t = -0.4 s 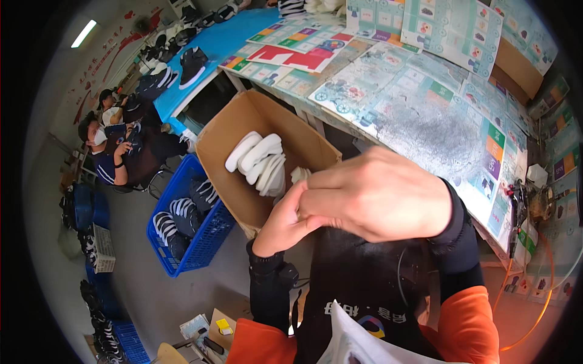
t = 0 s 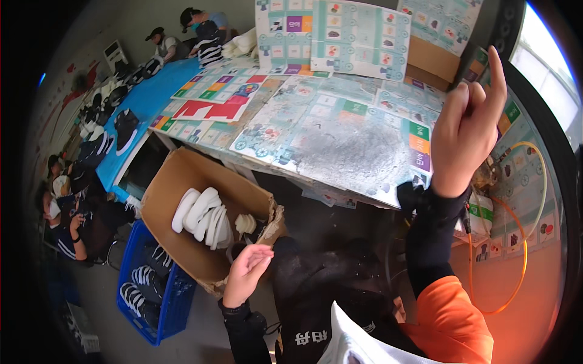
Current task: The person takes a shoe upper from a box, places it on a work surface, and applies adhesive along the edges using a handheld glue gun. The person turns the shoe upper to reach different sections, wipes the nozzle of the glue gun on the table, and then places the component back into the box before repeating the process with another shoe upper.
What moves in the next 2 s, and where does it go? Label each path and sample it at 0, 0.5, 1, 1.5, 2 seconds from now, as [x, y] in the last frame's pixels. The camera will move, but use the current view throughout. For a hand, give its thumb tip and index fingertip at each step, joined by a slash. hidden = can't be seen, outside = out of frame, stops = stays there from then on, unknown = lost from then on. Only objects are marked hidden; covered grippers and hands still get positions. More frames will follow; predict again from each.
black shoe upper: [256, 231] [256, 231] [256, 231] [256, 231] [275, 233]
left hand: [269, 260]/[269, 249] [307, 254]/[308, 247] [193, 213]/[185, 203] [257, 243]/[246, 241] [281, 248]/[280, 251]
right hand: [430, 91]/[442, 51] [307, 156]/[283, 132] [344, 154]/[347, 139] [350, 167]/[350, 157] [349, 180]/[352, 166]

